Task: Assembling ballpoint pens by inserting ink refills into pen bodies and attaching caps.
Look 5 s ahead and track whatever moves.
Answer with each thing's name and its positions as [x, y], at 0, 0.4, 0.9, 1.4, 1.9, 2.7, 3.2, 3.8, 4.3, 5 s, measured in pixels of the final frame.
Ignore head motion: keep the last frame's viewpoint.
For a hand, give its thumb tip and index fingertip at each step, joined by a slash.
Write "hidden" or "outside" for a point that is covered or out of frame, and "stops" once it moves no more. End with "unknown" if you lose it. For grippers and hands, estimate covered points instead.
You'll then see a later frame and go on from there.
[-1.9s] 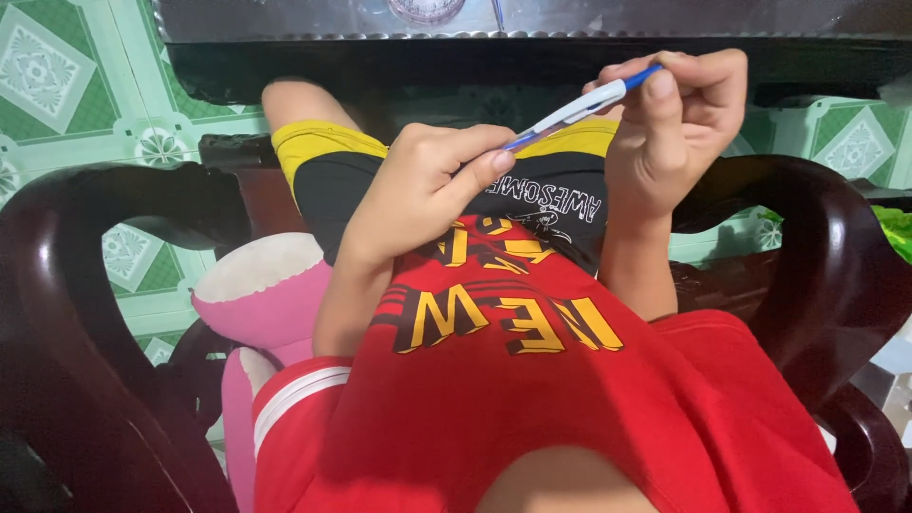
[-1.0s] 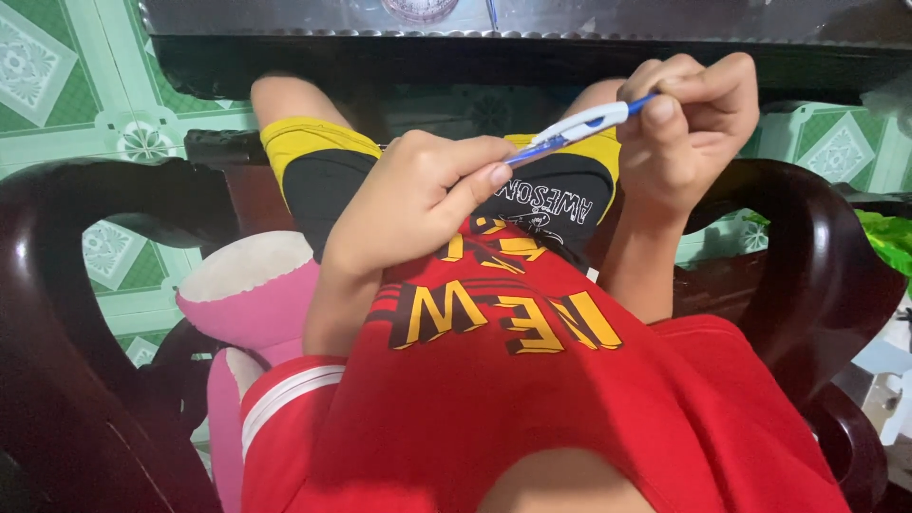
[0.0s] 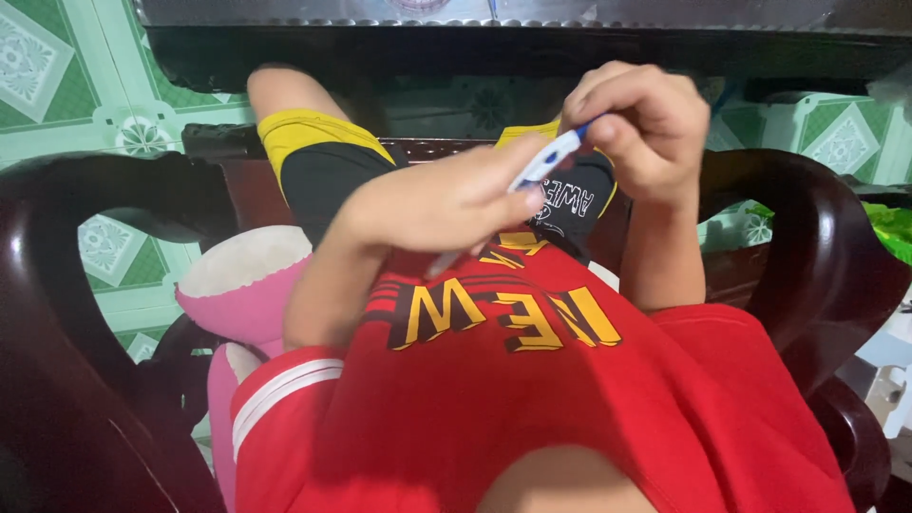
blue ballpoint pen with white clip: [519, 190] [511, 189] [504, 199] [519, 194] [522, 227] [504, 203] [487, 198] [520, 198] [520, 215] [532, 232]
left hand: [535, 197]/[557, 175] [529, 179]/[582, 154] [516, 191]/[576, 166] [504, 206]/[563, 156] [509, 216]/[584, 174] [521, 176]/[582, 139] [512, 175]/[561, 139] [516, 211]/[577, 150] [529, 238]/[581, 167] [546, 256]/[608, 193]
right hand: [603, 117]/[586, 108] [612, 123]/[589, 116] [616, 140]/[608, 126] [628, 136]/[646, 108] [633, 157]/[662, 134] [621, 151]/[626, 129] [591, 150]/[590, 131] [640, 135]/[625, 127] [633, 133]/[637, 169] [658, 137]/[660, 214]

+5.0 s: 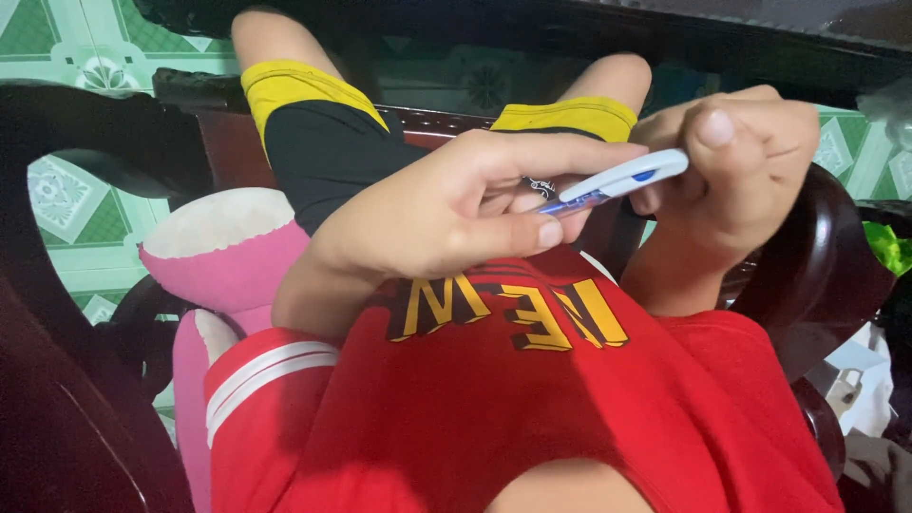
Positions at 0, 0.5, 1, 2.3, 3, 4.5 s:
blue ballpoint pen with white clip: [556, 207] [552, 207] [559, 208] [573, 238] [562, 225] [535, 200]
left hand: [579, 231]/[647, 168] [530, 235]/[619, 146] [565, 238]/[621, 177] [571, 252]/[669, 236] [556, 236]/[662, 205] [526, 221]/[623, 189]
right hand: [708, 111]/[688, 199] [738, 146]/[709, 140] [730, 152]/[691, 154] [730, 223]/[717, 132] [712, 193]/[713, 146] [712, 148]/[681, 132]

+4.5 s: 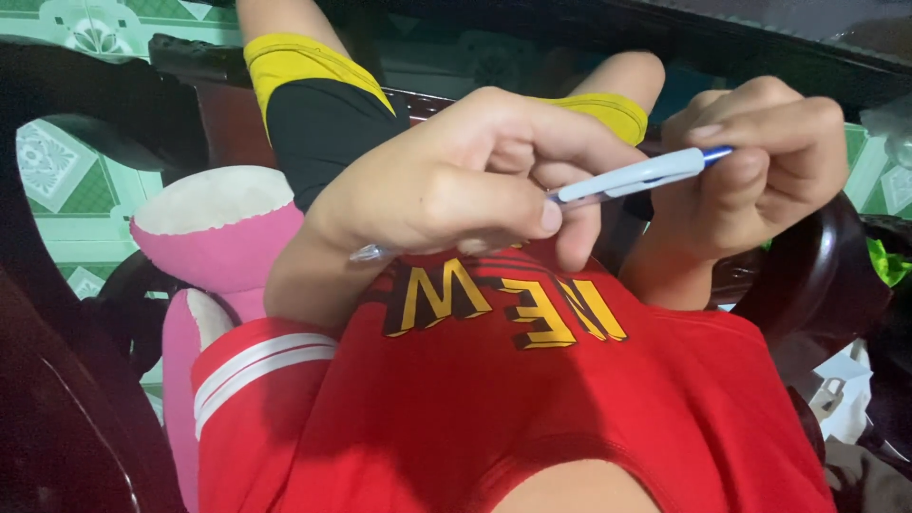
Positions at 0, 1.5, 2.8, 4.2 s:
blue ballpoint pen with white clip: [559, 198] [583, 216] [517, 96] [576, 62]
left hand: [554, 221]/[655, 194] [578, 244]/[684, 229] [527, 105]/[556, 32] [535, 59]/[561, 26]
right hand: [747, 156]/[711, 137] [770, 171]/[724, 180] [567, 11]/[573, 68] outside/[650, 24]

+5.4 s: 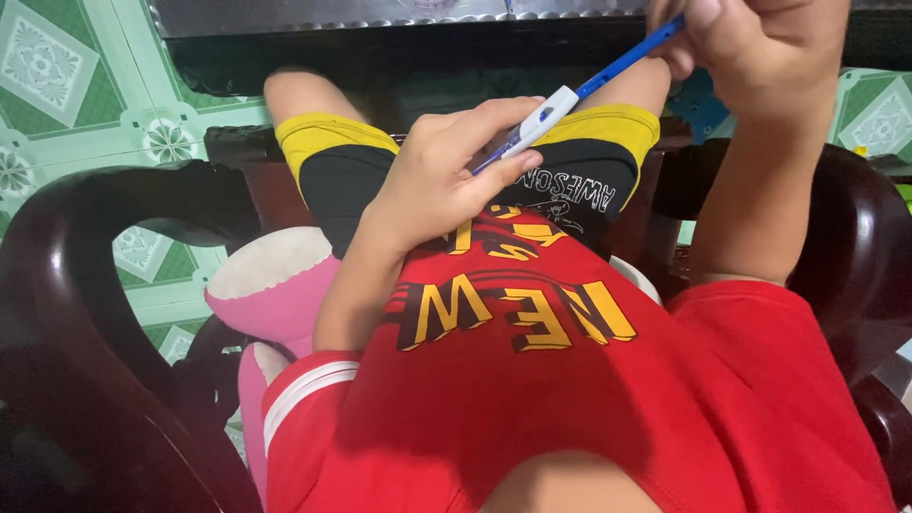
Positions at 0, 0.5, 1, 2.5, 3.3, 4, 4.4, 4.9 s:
blue ballpoint pen with white clip: [513, 144] [539, 152] [575, 186] [610, 232] [591, 243] [552, 222] [563, 244] [570, 250]
left hand: [534, 159]/[542, 111] [550, 168]/[555, 107] [558, 197]/[579, 147] [538, 241]/[588, 190] [524, 254]/[580, 200] [511, 251]/[547, 224] [505, 264]/[546, 258] [517, 269]/[543, 272]
right hand: outside/[674, 21] [705, 12]/[699, 60] [691, 99]/[673, 106] [726, 181]/[708, 174] [687, 216]/[670, 188] [719, 177]/[692, 166] [734, 190]/[700, 184] [756, 212]/[699, 203]

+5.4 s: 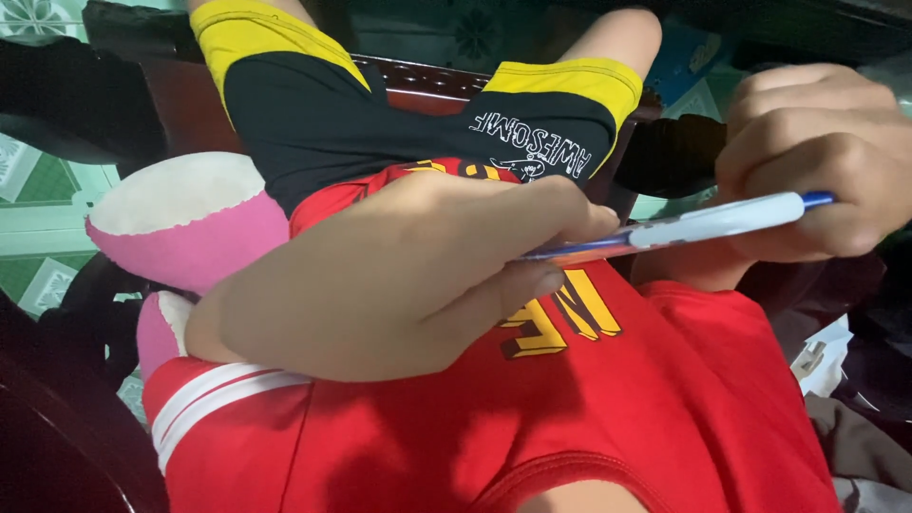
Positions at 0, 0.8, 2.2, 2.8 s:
blue ballpoint pen with white clip: [613, 244] [596, 212] hidden hidden
left hand: [554, 263]/[595, 256] [561, 250]/[599, 222] outside outside
right hand: [721, 225]/[737, 198] [847, 174]/[770, 153] outside outside

